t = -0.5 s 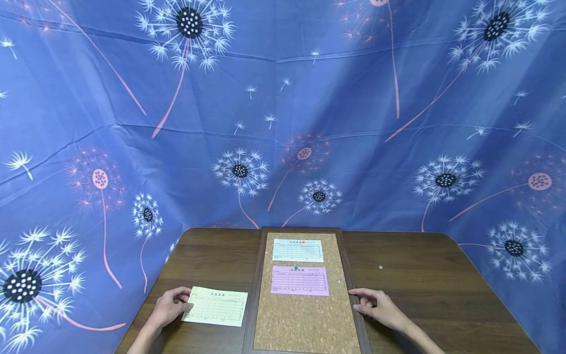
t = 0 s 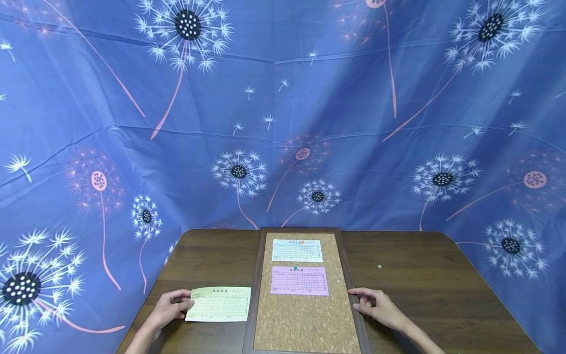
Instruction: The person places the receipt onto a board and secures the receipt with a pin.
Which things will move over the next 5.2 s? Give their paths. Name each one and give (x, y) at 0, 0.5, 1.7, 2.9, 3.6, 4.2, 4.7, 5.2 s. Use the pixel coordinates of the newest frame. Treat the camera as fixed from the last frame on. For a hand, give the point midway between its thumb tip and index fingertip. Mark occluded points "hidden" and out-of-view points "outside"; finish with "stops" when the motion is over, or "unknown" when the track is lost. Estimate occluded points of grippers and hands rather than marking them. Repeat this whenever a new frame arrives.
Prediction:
pale yellow receipt: (218, 304) (219, 291) (248, 281) (272, 284) (279, 291) (284, 294) (288, 296) (287, 311)
left hand: (196, 303) (197, 294) (224, 282) (248, 283) (254, 287) (259, 293) (261, 296) (259, 307)
right hand: (358, 303) (357, 302) (349, 294) (311, 288) (315, 291) (318, 294) (323, 296) (322, 315)

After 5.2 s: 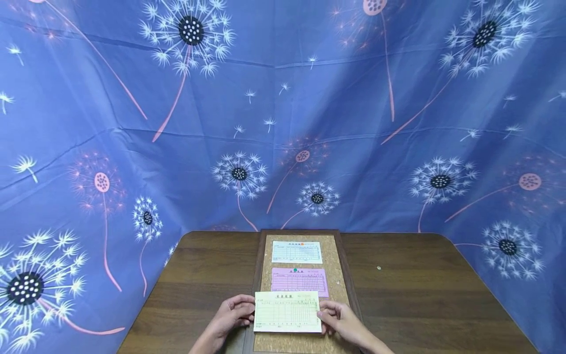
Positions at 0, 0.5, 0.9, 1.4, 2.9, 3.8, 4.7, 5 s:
pale yellow receipt: (287, 312) (287, 321) (290, 310) (291, 309) (296, 318) stops
left hand: (259, 308) (261, 314) (270, 304) (270, 306) (274, 317) (275, 322) stops
right hand: (322, 316) (323, 323) (322, 314) (323, 311) (329, 314) (362, 279) (387, 271) (387, 271)

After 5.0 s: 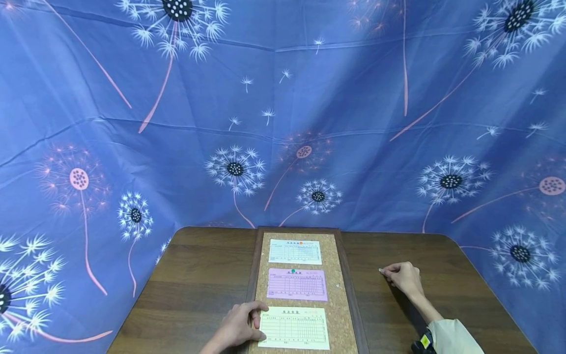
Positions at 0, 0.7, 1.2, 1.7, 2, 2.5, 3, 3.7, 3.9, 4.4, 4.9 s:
small white push pin: (380, 269) (381, 270) (380, 271) (375, 276) (368, 277) (340, 293) (314, 318) (313, 323) (312, 323) (310, 325) (308, 326)
right hand: (391, 275) (391, 276) (389, 274) (384, 279) (377, 281) (346, 296) (320, 322) (318, 328) (317, 328) (313, 330) (312, 333)

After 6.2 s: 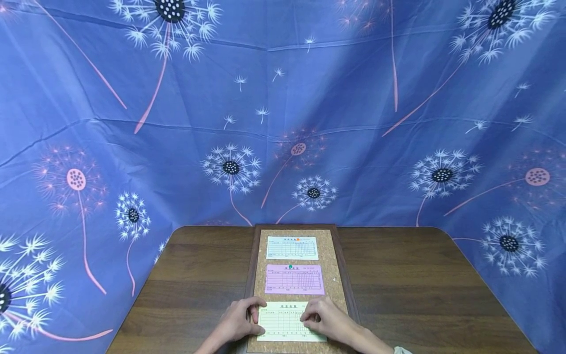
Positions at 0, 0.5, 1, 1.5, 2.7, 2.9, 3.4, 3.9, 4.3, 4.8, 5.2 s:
small white push pin: (302, 320) (303, 318) (303, 316) (300, 313) (296, 311) (294, 312) (293, 311) (292, 305) (292, 304) (289, 302) (288, 301)
right hand: (306, 326) (307, 326) (308, 323) (306, 320) (301, 318) (298, 320) (298, 316) (296, 311) (296, 310) (292, 308) (292, 307)

